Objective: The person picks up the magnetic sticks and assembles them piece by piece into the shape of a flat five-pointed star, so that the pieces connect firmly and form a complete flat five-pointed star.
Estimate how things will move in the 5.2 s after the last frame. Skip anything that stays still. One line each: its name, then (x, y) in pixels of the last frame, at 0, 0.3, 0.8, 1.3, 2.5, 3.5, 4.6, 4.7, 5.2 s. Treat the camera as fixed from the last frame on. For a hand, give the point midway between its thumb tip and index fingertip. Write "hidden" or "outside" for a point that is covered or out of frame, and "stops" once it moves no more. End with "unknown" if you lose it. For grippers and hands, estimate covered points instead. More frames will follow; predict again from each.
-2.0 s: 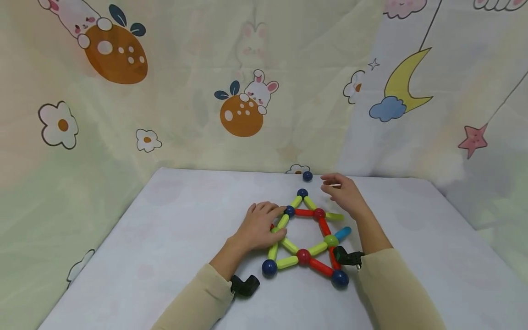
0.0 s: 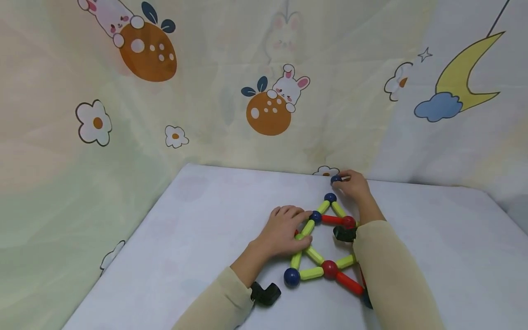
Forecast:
dark blue magnetic ball: (335, 180) (339, 177) (346, 170) (357, 175) (381, 209) (391, 223) (386, 234) stops
right hand: (339, 180) (343, 176) (351, 168) (362, 173) (386, 208) (392, 221) (387, 231) (387, 234) (383, 239)

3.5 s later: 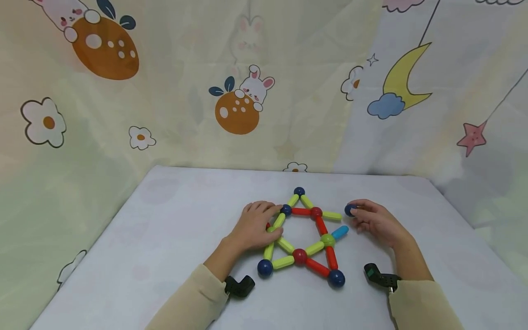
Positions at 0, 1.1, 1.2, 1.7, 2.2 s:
dark blue magnetic ball: (351, 210) (347, 220) stops
right hand: (352, 209) (349, 218) (349, 221) (345, 226) (346, 220)

